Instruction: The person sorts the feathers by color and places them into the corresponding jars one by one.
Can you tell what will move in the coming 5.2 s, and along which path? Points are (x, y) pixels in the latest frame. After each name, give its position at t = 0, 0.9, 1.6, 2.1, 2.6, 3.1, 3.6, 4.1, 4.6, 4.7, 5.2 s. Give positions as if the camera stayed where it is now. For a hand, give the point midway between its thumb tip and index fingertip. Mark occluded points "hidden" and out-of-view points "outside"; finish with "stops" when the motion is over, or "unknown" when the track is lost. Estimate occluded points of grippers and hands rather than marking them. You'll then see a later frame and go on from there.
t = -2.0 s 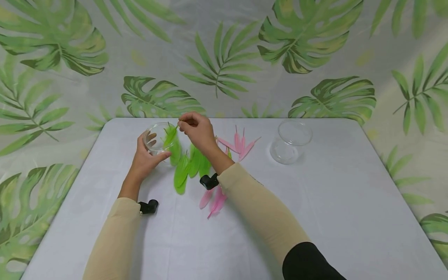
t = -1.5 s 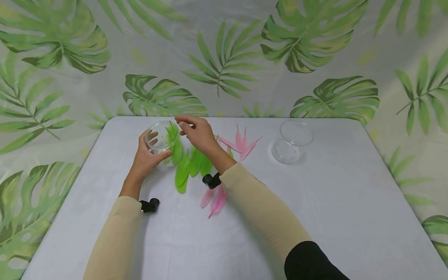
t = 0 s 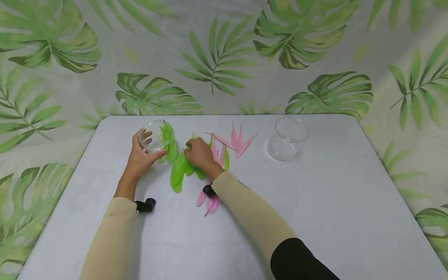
green feather: (177, 169) (178, 167) (187, 158) (186, 144) (183, 125) (161, 124) (165, 135) (167, 137) (161, 137) (152, 142) (152, 142)
right hand: (190, 147) (185, 146) (191, 135) (194, 126) (193, 107) (173, 102) (173, 118) (169, 124) (173, 123) (175, 123) (194, 133)

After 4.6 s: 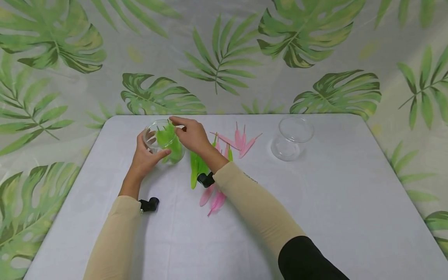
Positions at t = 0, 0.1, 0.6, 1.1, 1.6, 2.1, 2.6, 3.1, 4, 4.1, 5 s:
green feather: (165, 137) (156, 142) stops
narrow green feather: (194, 170) (194, 170) (194, 170) (194, 170) (198, 173) (202, 173) hidden hidden (210, 137) (209, 135) (191, 119)
right hand: (176, 123) (179, 123) (197, 132) (198, 152) (204, 158) (204, 158) (204, 159) (208, 156) (218, 116) (217, 115) (206, 99)

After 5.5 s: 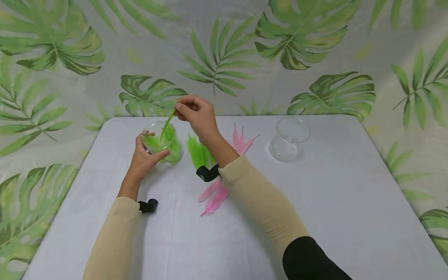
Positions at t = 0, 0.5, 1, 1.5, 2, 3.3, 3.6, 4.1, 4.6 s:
narrow green feather: (167, 124) (164, 131) (167, 135) (167, 136) (169, 136) hidden hidden hidden hidden
broad green feather: (195, 152) (195, 152) (195, 152) (195, 152) (195, 152) (193, 158) (194, 159) (194, 151) (206, 150)
right hand: (181, 106) (172, 113) (172, 120) (171, 126) (195, 125) (195, 141) (195, 145) (195, 142) (201, 122)

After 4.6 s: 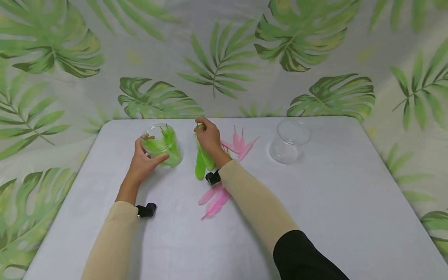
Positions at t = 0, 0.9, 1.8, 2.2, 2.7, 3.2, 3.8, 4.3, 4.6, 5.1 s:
broad green feather: (206, 152) (217, 136) (178, 122) (168, 127) (167, 137) (158, 144) stops
right hand: (201, 124) (212, 110) (195, 103) (179, 109) (172, 124) (166, 137) (175, 124) (211, 122) (215, 127) (211, 134)

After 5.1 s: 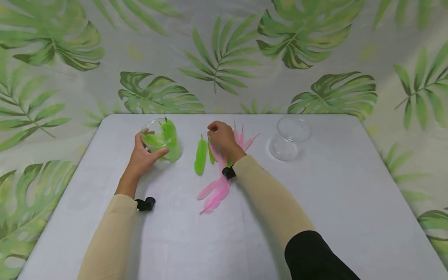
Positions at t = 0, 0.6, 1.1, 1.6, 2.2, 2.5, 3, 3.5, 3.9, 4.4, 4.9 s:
green feather: (201, 156) (207, 157) (210, 162) (212, 158) (216, 155) (217, 153) (216, 131) (217, 136) (208, 134) (193, 130) (182, 117)
right hand: (212, 131) (208, 140) (210, 141) (211, 141) (213, 143) (212, 136) (205, 117) (205, 110) (203, 111) (209, 105) (198, 103)

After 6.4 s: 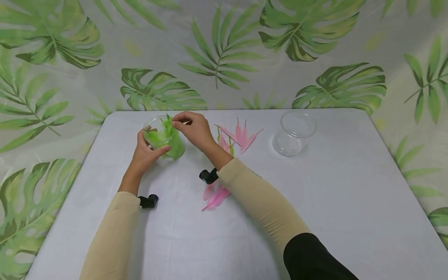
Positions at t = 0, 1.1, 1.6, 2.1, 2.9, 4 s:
thin green feather: (218, 138) (218, 138) (218, 138) (219, 143) (216, 133) (211, 126)
right hand: (176, 122) (219, 125) (227, 128) (221, 132) (223, 135) (210, 122)

